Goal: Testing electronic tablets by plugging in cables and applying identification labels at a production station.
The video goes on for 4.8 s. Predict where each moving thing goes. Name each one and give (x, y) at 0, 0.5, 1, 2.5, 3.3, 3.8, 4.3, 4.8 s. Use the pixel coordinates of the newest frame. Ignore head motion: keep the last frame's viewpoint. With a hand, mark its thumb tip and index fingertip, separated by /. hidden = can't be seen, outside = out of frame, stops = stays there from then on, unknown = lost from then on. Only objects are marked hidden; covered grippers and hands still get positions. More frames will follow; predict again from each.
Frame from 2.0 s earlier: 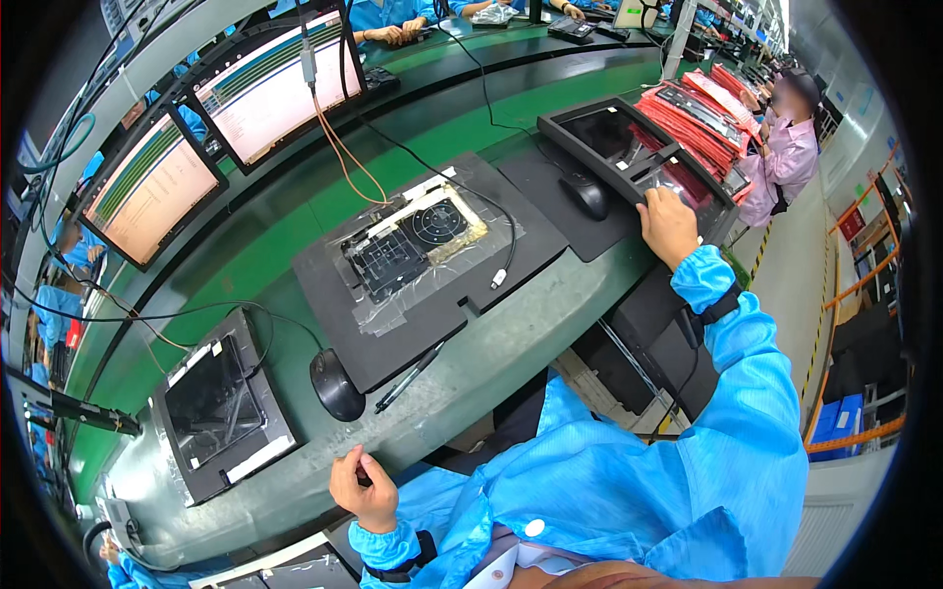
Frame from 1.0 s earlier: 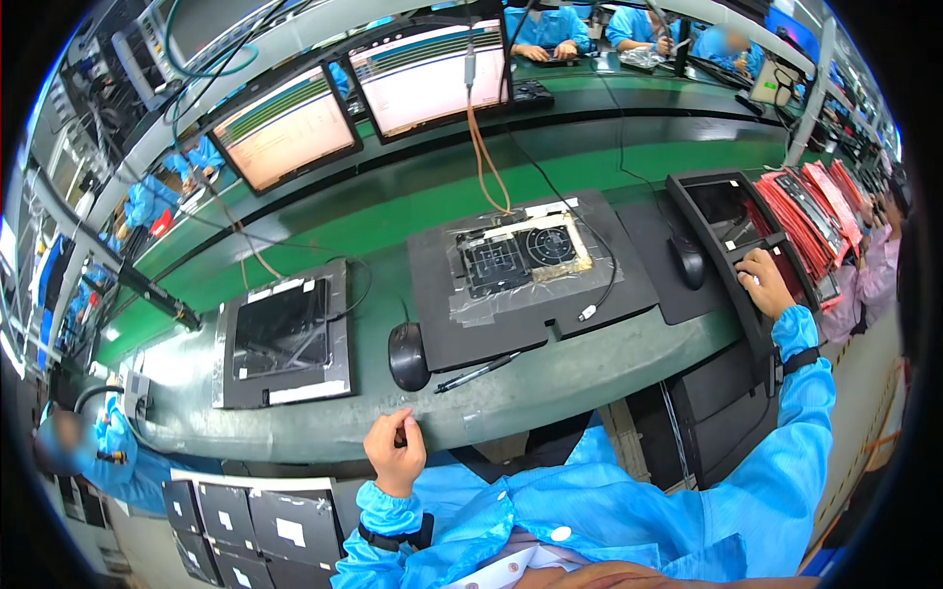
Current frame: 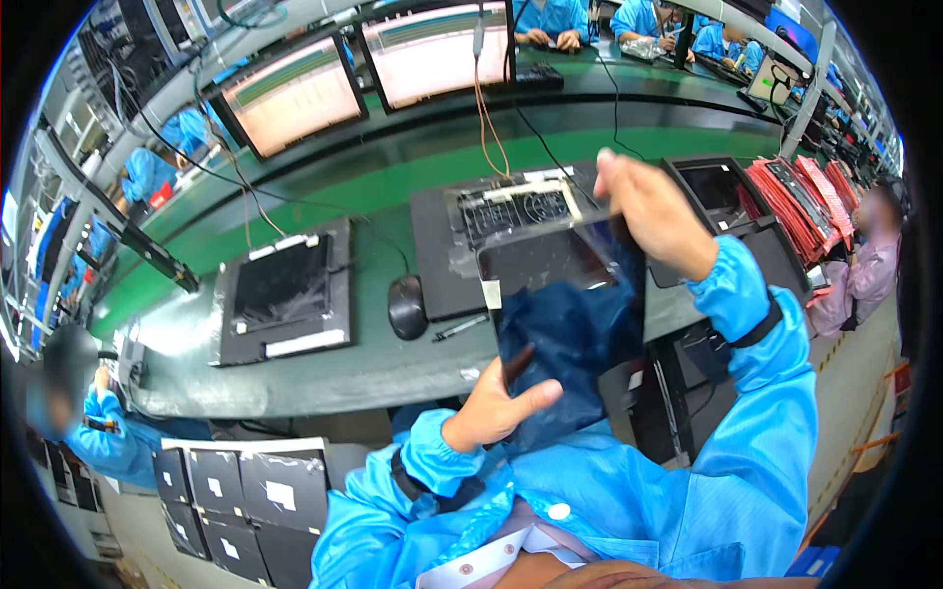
film-wrapped tablet with black screen: (567, 327) (428, 363) (417, 379) (461, 434) (469, 338) (535, 217) stops
black cable with white plug: (582, 269) (582, 269) (584, 267) (489, 391) (536, 251) (611, 193) stops
left hand: (550, 399)/(540, 338) (402, 390)/(407, 362) (389, 411)/(387, 376) (418, 462)/(422, 444) (391, 316)/(397, 287) (502, 290)/(461, 227) (504, 278)/(475, 234) (499, 273)/(475, 236)
right hand: (613, 163)/(609, 191) (661, 232)/(674, 212) (605, 265)/(596, 243) (528, 389)/(513, 387) (569, 301)/(550, 296) (619, 213)/(610, 220) (609, 219)/(604, 228) (607, 255)/(615, 221)

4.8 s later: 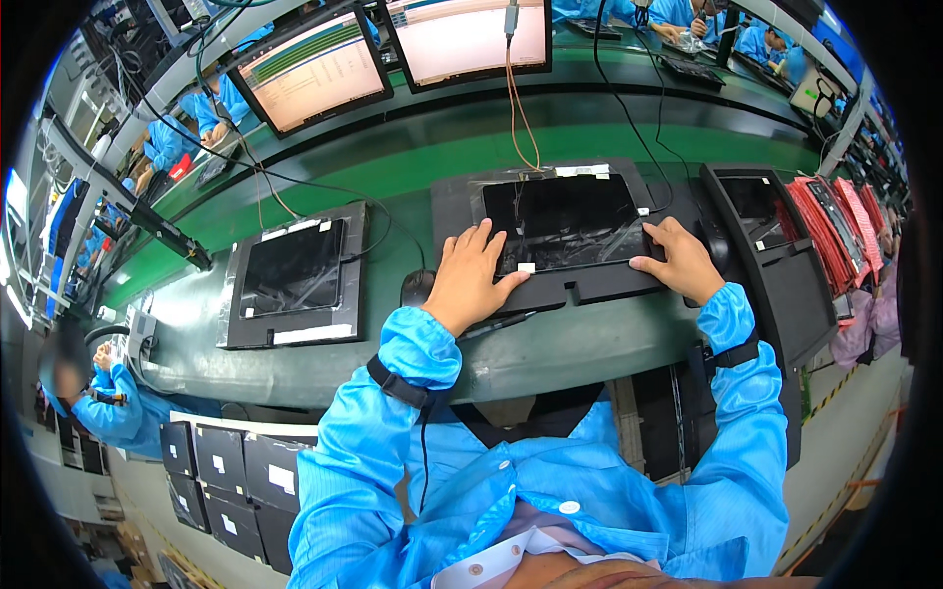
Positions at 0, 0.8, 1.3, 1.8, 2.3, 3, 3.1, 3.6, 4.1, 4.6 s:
film-wrapped tablet with grey back: (293, 268) (293, 268) (296, 267) (230, 365) (363, 412) (355, 388) (355, 389) (294, 516) (308, 546) (311, 546)
black pen: (498, 324) (498, 324) (498, 324) (498, 324) (491, 331) (445, 427) (446, 427) (489, 382) (456, 345) (456, 345)
black cable with dark plug: (351, 259) (351, 259) (336, 246) (339, 297) (339, 297) (339, 297) (339, 297) (339, 297) hidden hidden
grey tablet in wrinkled film: (274, 474) (274, 474) (274, 474) (274, 474) (274, 474) (274, 474) (274, 474) (274, 474) (274, 474) (295, 477)
left hand: (521, 275)/(499, 232) (324, 319)/(292, 279) (314, 303)/(283, 268) (237, 401)/(237, 379) (342, 433)/(344, 412) (364, 423)/(358, 403) (365, 422)/(359, 402) (270, 532)/(276, 517) (288, 561)/(296, 564) (312, 568)/(320, 564)
right hand: (637, 266)/(649, 229) (370, 263)/(367, 240) (346, 245)/(352, 233) (480, 308)/(478, 287) (511, 330)/(512, 318) (409, 426)/(401, 415) (411, 425)/(402, 414) (475, 356)/(455, 337) (403, 455)/(377, 433) (332, 458)/(330, 427)

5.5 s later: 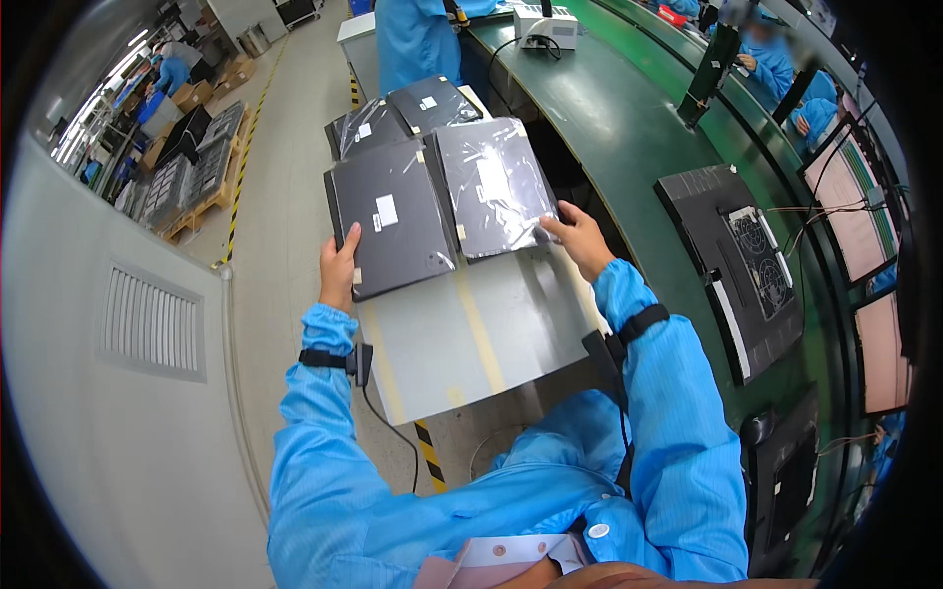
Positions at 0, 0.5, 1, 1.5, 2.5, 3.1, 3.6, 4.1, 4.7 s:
tablet with smudged black screen: hidden hidden outside outside outside hidden hidden (610, 341) (425, 347)
black two-compartment foam tray: outside outside outside outside outside hidden hidden (711, 418) (490, 333)
left hand: (356, 230)/(359, 236) (478, 239)/(466, 208) (708, 402)/(709, 401) (722, 391)/(716, 388) (726, 387)/(719, 387) (705, 411)/(703, 409) (714, 452)/(714, 453) (577, 320)/(603, 337) (378, 350)/(356, 344)
right hand: (540, 223)/(555, 208) (557, 349)/(557, 333) (721, 572)/(735, 565) outside outside unknown

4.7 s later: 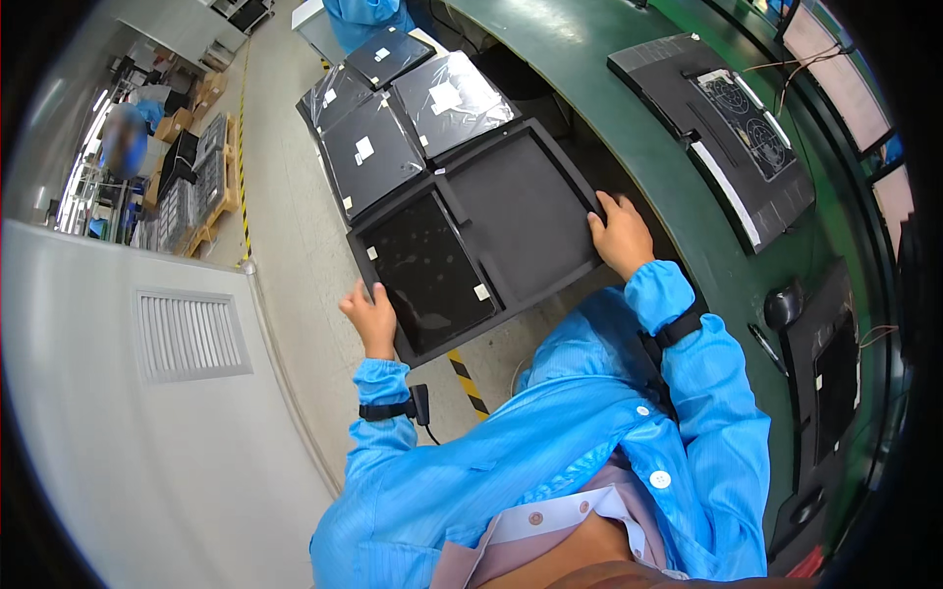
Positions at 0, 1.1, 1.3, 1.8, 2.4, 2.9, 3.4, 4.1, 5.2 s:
tablet with smudged black screen: (427, 272) (471, 247) (586, 265) (660, 185) (638, 173) (629, 149) (644, 148) (679, 162) (747, 141)
black two-compartment foam tray: (474, 239) (460, 225) stops
black cable with dark plug: hidden (790, 232) (790, 232) (790, 232) (787, 227) (786, 221) (765, 219) (772, 238) hidden
left hand: (382, 285)/(363, 285) (382, 273)/(400, 250) (538, 289)/(559, 241) (651, 228)/(671, 194) (624, 203)/(643, 173) (612, 168)/(629, 146) (626, 172)/(642, 150) (679, 180)/(693, 175) (706, 144)/(702, 81)
right hand: (594, 216)/(601, 196) (503, 226)/(497, 237) (687, 243)/(689, 235) (775, 283)/(794, 279) (795, 248)/(788, 224) (791, 241)/(792, 229) (769, 241)/(769, 224) (775, 252)/(779, 240) (761, 226)/(782, 198)

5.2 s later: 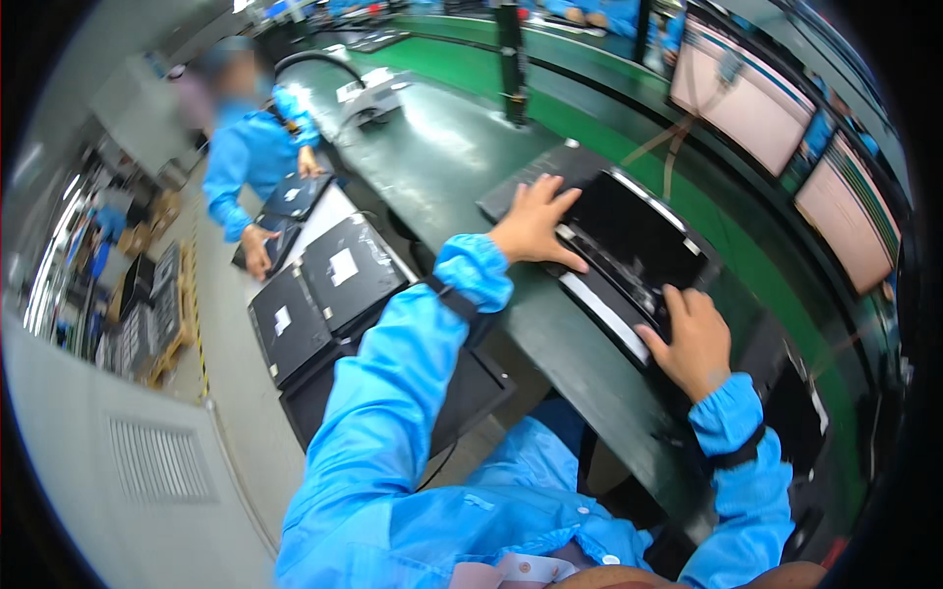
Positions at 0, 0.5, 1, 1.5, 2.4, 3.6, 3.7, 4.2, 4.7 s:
film-wrapped tablet with black screen: (796, 415) (796, 415) (796, 415) (796, 415) (796, 415) (821, 389) (694, 380) (594, 435) (620, 442)
black pen: (678, 439) (678, 439) (678, 439) (678, 439) hidden hidden (729, 468) (721, 492) (641, 502)
black cable with white plug: (812, 478) (812, 478) (812, 478) (812, 478) (807, 473) (787, 489) stops
left hand: (583, 267)/(574, 198) (568, 254)/(570, 194) (564, 252)/(559, 202) (645, 395)/(642, 395) (699, 492)/(716, 478) (754, 449)/(768, 432) (692, 434)/(704, 404) (579, 444)/(591, 427) (605, 452)/(614, 440)
right hand: (651, 331)/(672, 295) (642, 324)/(665, 301) (796, 459)/(834, 427) (760, 587)/(780, 583) (800, 493)/(811, 475) (797, 494)/(809, 480) (737, 486)/(747, 472) (701, 466)/(706, 461) (626, 479)/(631, 470)

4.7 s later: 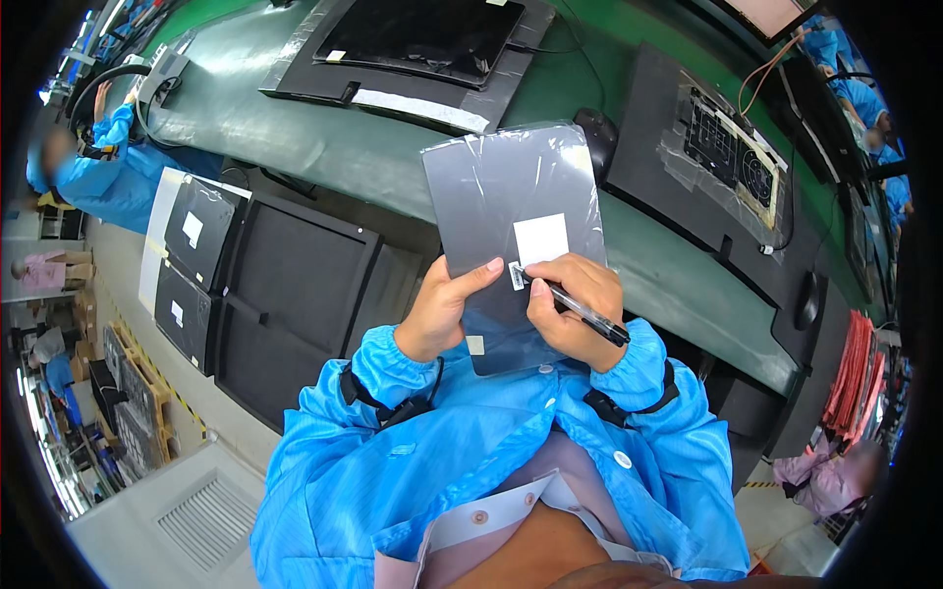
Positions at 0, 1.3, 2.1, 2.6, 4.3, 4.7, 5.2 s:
film-wrapped tablet with black screen: (519, 243) (299, 266) stops
black pen: (578, 308) (639, 300) (614, 213) (625, 219) stops
black foam tray with tablets: hidden hidden (871, 217) (871, 217) (871, 217) (838, 185) (812, 178)
left hand: (497, 261)/(507, 244) (270, 289)/(243, 284) outside/(738, 554) (621, 240)/(630, 235) (560, 199)/(562, 203) (556, 196)/(562, 198) (558, 190)/(563, 189)
right hand: (538, 284)/(537, 271) (619, 272)/(618, 247) (636, 253)/(652, 227) (622, 260)/(638, 242) (829, 295)/(844, 289) (873, 246)/(850, 249) (848, 238)/(838, 235)

